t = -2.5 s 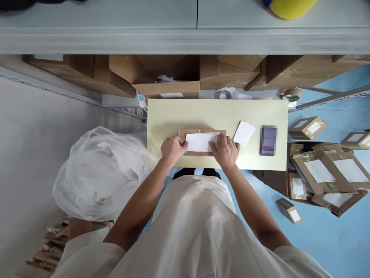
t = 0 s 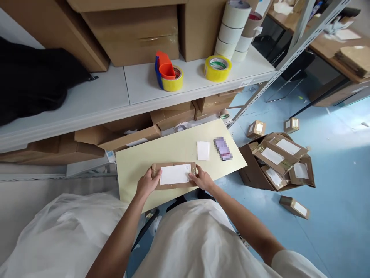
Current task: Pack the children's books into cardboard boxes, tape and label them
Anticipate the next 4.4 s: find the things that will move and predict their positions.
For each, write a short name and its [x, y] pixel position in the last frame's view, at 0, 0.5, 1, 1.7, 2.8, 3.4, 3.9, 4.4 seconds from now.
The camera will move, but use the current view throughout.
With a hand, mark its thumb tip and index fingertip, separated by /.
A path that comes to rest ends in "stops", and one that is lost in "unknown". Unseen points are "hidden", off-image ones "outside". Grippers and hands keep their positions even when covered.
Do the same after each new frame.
flat taped cardboard box: [174, 175] [220, 162] [318, 140] [274, 146] stops
white shipping label: [175, 175] [217, 163] [311, 143] [278, 141] stops
left hand: [161, 170]/[156, 170] [214, 151]/[206, 153] [315, 119]/[306, 116] [221, 166]/[213, 157] outside outside unknown
right hand: [189, 174]/[194, 166] [244, 163]/[243, 160] [341, 151]/[362, 153] [246, 167]/[247, 154] outside outside outside outside

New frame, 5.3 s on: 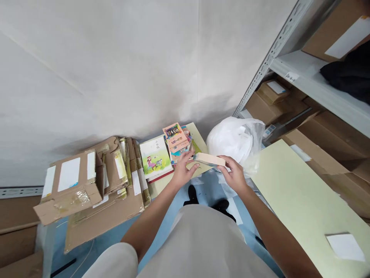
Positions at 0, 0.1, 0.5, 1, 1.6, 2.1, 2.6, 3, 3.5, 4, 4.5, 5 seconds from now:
small teal and white book: [209, 160] [217, 164] [294, 199] [342, 223] [338, 197] [342, 192] [344, 188] [348, 195] [352, 196] [366, 202] outside [365, 198]
left hand: [197, 165]/[194, 152] [206, 168]/[204, 157] [284, 202]/[277, 194] [332, 220]/[317, 212] [320, 194]/[309, 187] [319, 184]/[310, 182] [324, 183]/[313, 176] [319, 184]/[308, 184] [322, 187]/[312, 184] [329, 188]/[319, 186] [335, 195]/[332, 185] [332, 189]/[323, 188]
right hand: [218, 165]/[216, 158] [229, 168]/[228, 159] [332, 202]/[314, 190] outside/[360, 218] outside/[355, 197] [369, 199]/[365, 187] [361, 187]/[350, 184] outside/[367, 191] outside/[364, 194] outside outside/[367, 200] outside/[366, 187]

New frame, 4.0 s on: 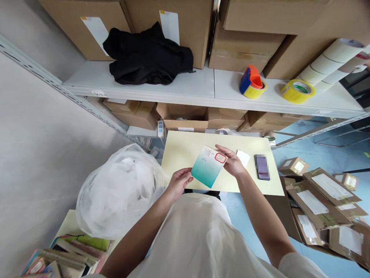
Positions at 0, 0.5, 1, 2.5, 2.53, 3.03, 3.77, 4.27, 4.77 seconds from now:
small teal and white book: [208, 166] [207, 166] [206, 163] [186, 150] [185, 149] [175, 141] stops
left hand: [192, 173]/[193, 170] [198, 176]/[195, 163] [197, 168]/[197, 167] [180, 159]/[179, 150] [179, 157]/[178, 149] [170, 146]/[171, 142] [170, 145]/[169, 141] [230, 108]/[228, 103] [258, 87]/[250, 79]
right hand: [220, 157]/[215, 147] [217, 162]/[212, 157] [212, 153]/[208, 145] [192, 155]/[191, 152] [190, 154]/[190, 151] [180, 145]/[178, 143] [194, 152]/[195, 149] [259, 98]/[263, 94] [258, 85]/[259, 82]

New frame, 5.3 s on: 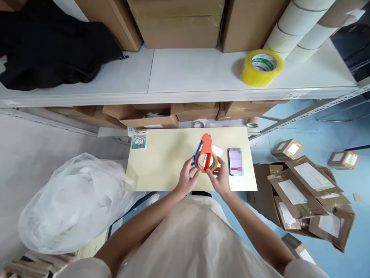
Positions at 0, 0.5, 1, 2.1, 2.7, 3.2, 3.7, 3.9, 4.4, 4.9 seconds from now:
orange and blue tape dispenser: [206, 155] [199, 163] stops
white foam wrapping sheet: hidden hidden hidden hidden outside outside [58, 217] [97, 200] [147, 176] [157, 174]
left hand: [200, 169]/[195, 156] [197, 173]/[192, 164] [189, 177]/[183, 168] [108, 209]/[112, 195] [92, 206]/[91, 191] outside unknown
right hand: [207, 170]/[216, 156] [200, 172]/[206, 163] [205, 172]/[212, 161] [109, 197]/[105, 190] outside [27, 223]/[48, 202] [77, 232]/[102, 204] [128, 205]/[145, 195] [180, 180]/[178, 176] [181, 184]/[182, 174]

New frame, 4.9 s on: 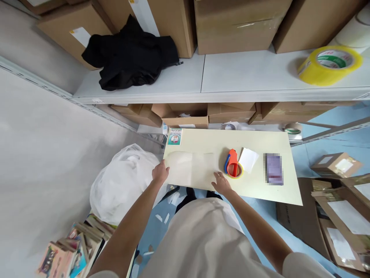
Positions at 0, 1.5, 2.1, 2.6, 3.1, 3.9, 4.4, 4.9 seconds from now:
small teal and white book: [175, 137] [175, 136] [201, 159] [208, 170] [208, 171] [217, 168] [202, 166] [204, 170]
white foam wrapping sheet: [191, 169] [189, 166] [189, 166] [189, 166] [192, 167] [202, 169] [198, 166] [202, 167]
right hand: [214, 182]/[213, 173] [177, 142]/[179, 140] [205, 172]/[207, 164] [214, 185]/[215, 175] [211, 180]/[216, 173] [215, 181]/[220, 177] [199, 177]/[200, 175] [206, 180]/[207, 174]

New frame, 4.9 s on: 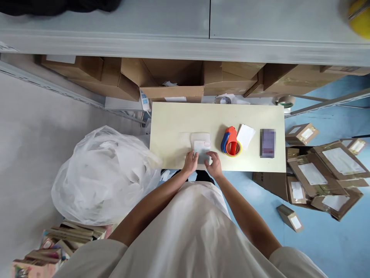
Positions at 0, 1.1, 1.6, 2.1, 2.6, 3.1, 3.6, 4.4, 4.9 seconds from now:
small teal and white book: [202, 151] [196, 143] [190, 145] [190, 145] [173, 128] [161, 115] stops
white foam wrapping sheet: [201, 148] [195, 141] [190, 143] [189, 144] [172, 126] [161, 113] stops
left hand: [197, 152]/[197, 153] [189, 143]/[190, 142] [183, 145]/[185, 147] [180, 150]/[184, 150] [165, 133]/[170, 136] [150, 120]/[157, 123] [149, 136]/[152, 134] [152, 212]/[153, 204] outside
right hand: [205, 161]/[204, 155] [189, 153]/[197, 149] [195, 158]/[197, 151] [194, 159]/[196, 147] [178, 139]/[181, 129] [166, 126]/[170, 117] [181, 138]/[186, 129] [181, 172]/[181, 167] outside/[117, 266]

